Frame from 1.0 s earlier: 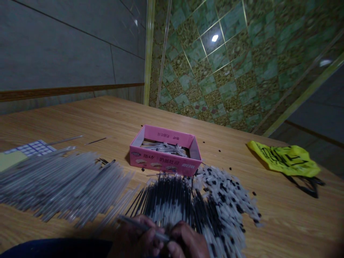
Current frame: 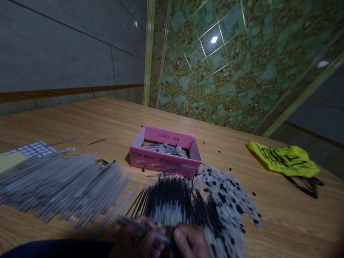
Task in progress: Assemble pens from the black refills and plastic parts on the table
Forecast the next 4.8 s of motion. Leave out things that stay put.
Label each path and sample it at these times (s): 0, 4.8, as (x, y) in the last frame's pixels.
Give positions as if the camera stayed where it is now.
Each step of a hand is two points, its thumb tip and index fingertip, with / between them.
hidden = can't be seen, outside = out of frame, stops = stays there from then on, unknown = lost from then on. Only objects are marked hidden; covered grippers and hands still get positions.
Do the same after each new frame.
translucent pen barrel: (144, 229) (175, 236)
right hand: (175, 230)/(175, 255) (187, 214)/(181, 216)

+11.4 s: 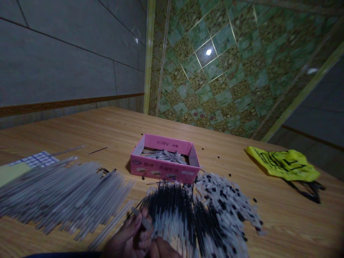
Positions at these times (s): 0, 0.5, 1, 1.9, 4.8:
left hand: (142, 216)/(143, 215) (144, 219)/(144, 217) (145, 217)/(146, 216) (148, 219)/(149, 218) (154, 220)/(149, 223)

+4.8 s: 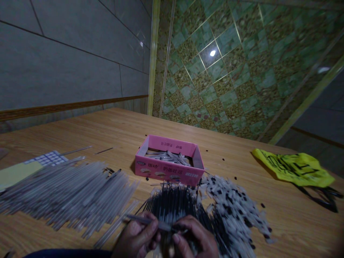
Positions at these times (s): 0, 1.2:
right hand: (176, 234)/(174, 233) (175, 233)/(176, 244)

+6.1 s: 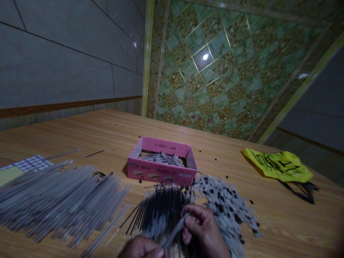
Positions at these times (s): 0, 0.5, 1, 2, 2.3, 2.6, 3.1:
translucent pen barrel: (175, 231) (173, 238) (168, 227) hidden hidden hidden hidden
translucent pen barrel: hidden hidden hidden hidden (126, 203) (142, 222) (153, 231)
small plastic pen tip: hidden hidden hidden hidden hidden (199, 198) (170, 226)
right hand: (185, 219)/(182, 219) (183, 223)/(182, 223) (187, 211)/(186, 210) (202, 189)/(199, 186) (202, 203)/(200, 206) (199, 199)/(198, 199) (174, 231)/(170, 212)

